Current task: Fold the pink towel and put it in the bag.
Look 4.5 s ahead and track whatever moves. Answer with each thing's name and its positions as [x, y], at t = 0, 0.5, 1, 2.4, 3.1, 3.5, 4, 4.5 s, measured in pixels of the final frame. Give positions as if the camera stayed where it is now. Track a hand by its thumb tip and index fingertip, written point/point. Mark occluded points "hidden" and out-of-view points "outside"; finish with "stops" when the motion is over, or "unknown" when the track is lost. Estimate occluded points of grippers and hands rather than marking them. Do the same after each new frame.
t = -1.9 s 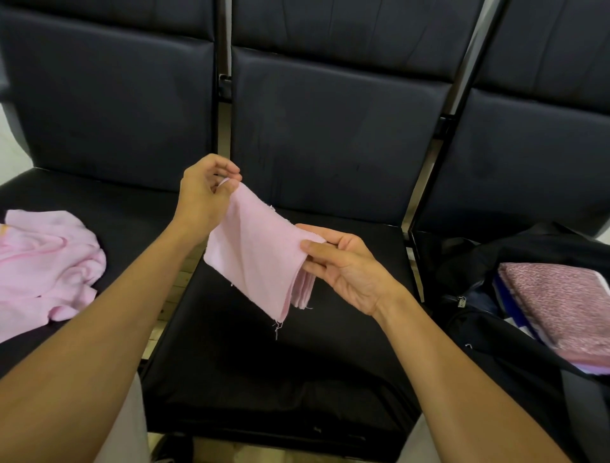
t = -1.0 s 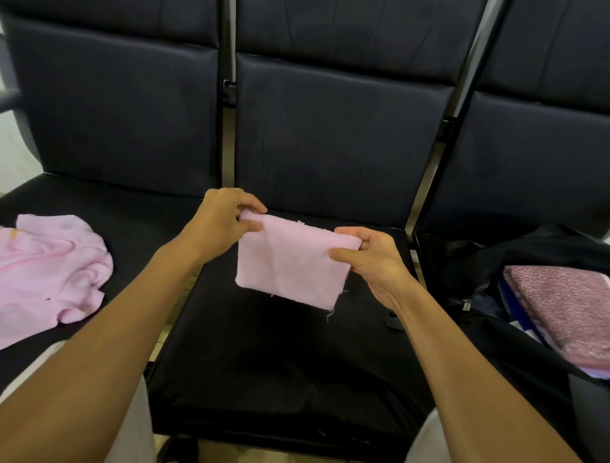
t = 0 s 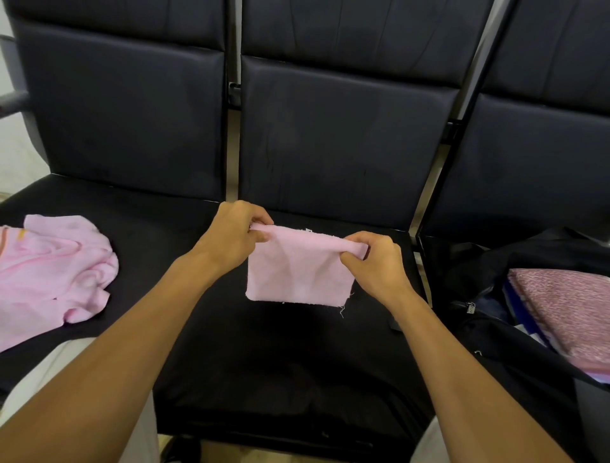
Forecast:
plain pink towel: [301, 266] [304, 254] [310, 257] [317, 243] [308, 274] [298, 324] [296, 331] [293, 330]
left hand: [267, 231]/[272, 222] [275, 220]/[275, 216] [271, 191]/[272, 208] [293, 255]/[299, 214] [287, 283]/[288, 241] [272, 338]/[278, 301] [261, 355]/[261, 343] [242, 341]/[246, 341]
right hand: [347, 250]/[340, 240] [351, 233]/[350, 226] [368, 214]/[360, 211] [352, 240]/[359, 227] [343, 271]/[345, 258] [329, 321]/[334, 309] [329, 353]/[341, 357] [327, 351]/[329, 357]

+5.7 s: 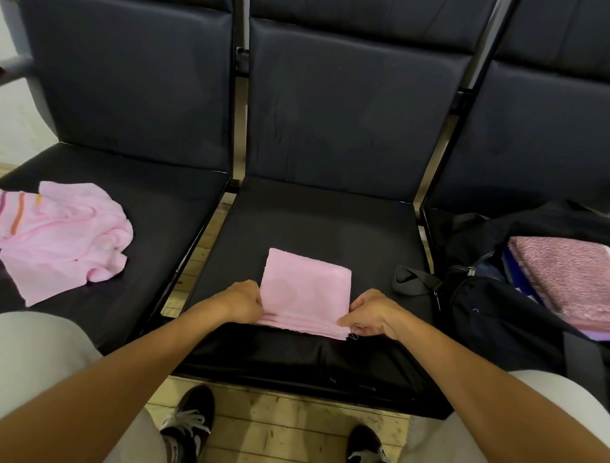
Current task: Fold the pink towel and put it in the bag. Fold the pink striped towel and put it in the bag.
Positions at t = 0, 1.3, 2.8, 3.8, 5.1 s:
plain pink towel: [305, 293] [316, 287] [604, 276] [583, 278] hidden
left hand: [256, 311]/[257, 312] [285, 290]/[298, 258] [580, 272]/[553, 237] [578, 271]/[560, 242] [125, 227]/[120, 224]
right hand: [339, 323]/[346, 319] [341, 297]/[335, 291] outside [576, 258]/[584, 240] [136, 202]/[158, 205]

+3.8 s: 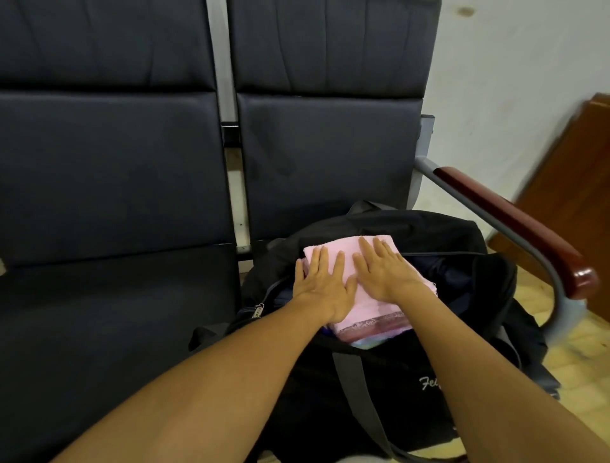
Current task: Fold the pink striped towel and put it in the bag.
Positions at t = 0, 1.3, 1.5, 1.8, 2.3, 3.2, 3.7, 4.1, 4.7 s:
plain pink towel: [359, 279] hidden hidden hidden hidden hidden [322, 282] stops
left hand: [352, 274]/[339, 248] outside outside outside outside outside outside outside outside
right hand: [356, 258]/[364, 237] outside outside outside outside outside outside outside outside

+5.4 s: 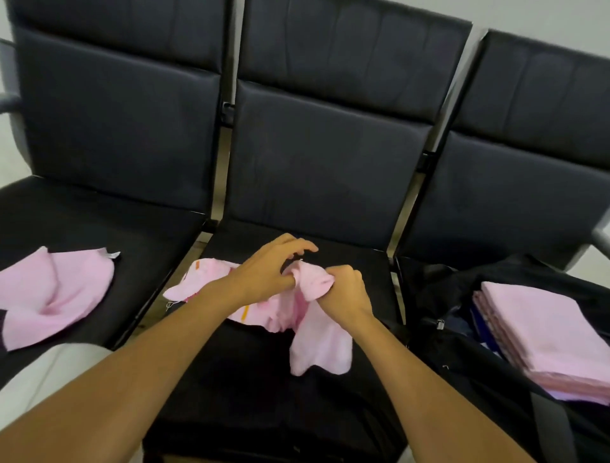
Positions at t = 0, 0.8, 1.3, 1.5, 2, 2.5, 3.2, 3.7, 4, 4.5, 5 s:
pink striped towel: [291, 310] [285, 291] [274, 296] [277, 306] [281, 308] [277, 330] [288, 312] [282, 303] [280, 301] [273, 309] [336, 142]
left hand: [296, 277]/[316, 249] [238, 221]/[256, 221] [211, 241]/[232, 246] [255, 250]/[261, 266] [268, 282]/[273, 291] [290, 305]/[276, 312] [285, 307]/[268, 295] [251, 274]/[244, 278] [254, 279]/[252, 273] [237, 290]/[238, 276] [264, 75]/[266, 73]
right hand: [318, 285]/[326, 297] [318, 285]/[327, 291] [355, 279]/[348, 284] [351, 283]/[345, 297] [328, 317]/[332, 320] [300, 345]/[304, 336] [315, 291]/[317, 288] [342, 289]/[341, 291] [331, 287]/[329, 281] [336, 300]/[338, 304] [413, 119]/[413, 120]

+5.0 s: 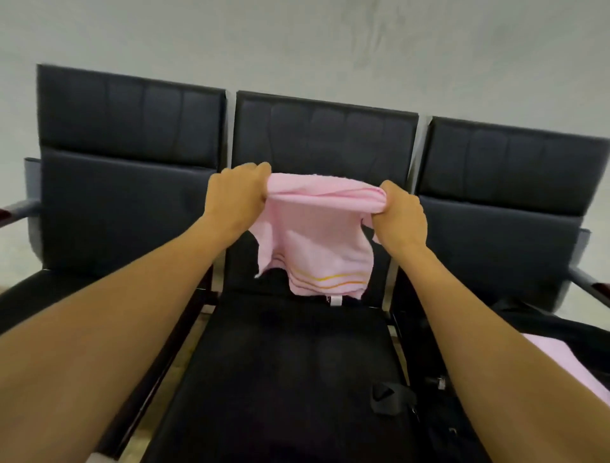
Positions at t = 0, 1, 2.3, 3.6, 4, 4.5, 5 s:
pink striped towel: [317, 232] [278, 398] [270, 448] [272, 418] [272, 383] stops
left hand: [254, 185]/[256, 184] [241, 432]/[241, 416] outside [196, 352]/[201, 343] [203, 321]/[208, 311] [217, 313]/[217, 310] [216, 317]/[211, 318]
right hand: [379, 204]/[379, 205] [322, 449]/[331, 433] outside [356, 350]/[356, 350] [348, 319]/[349, 321] [334, 313]/[337, 313] [339, 327]/[340, 327]

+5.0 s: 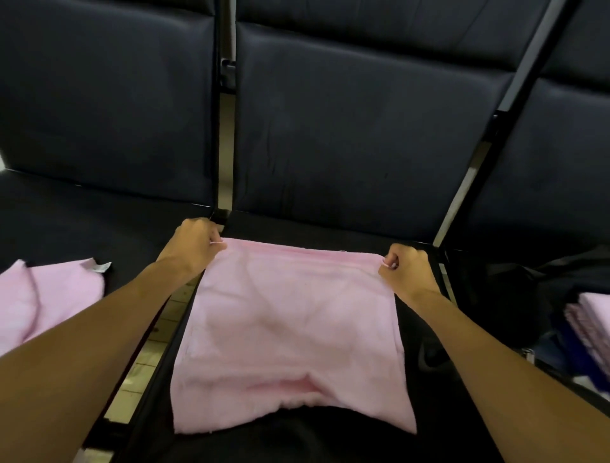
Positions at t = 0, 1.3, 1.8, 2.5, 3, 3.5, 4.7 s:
pink striped towel: [295, 329] [323, 285] [328, 301] [330, 304] [324, 317] [336, 332] [342, 374]
left hand: [224, 244]/[217, 245] [175, 176]/[179, 177] [166, 185]/[188, 180] [177, 192]/[195, 181] [192, 238]/[206, 232] [259, 232]/[259, 228] [353, 301]/[370, 268]
right hand: [384, 267]/[386, 268] [535, 248]/[524, 232] [524, 245]/[518, 232] [509, 251]/[503, 238] [475, 276]/[480, 297] [439, 272]/[434, 271] [371, 277]/[375, 256]

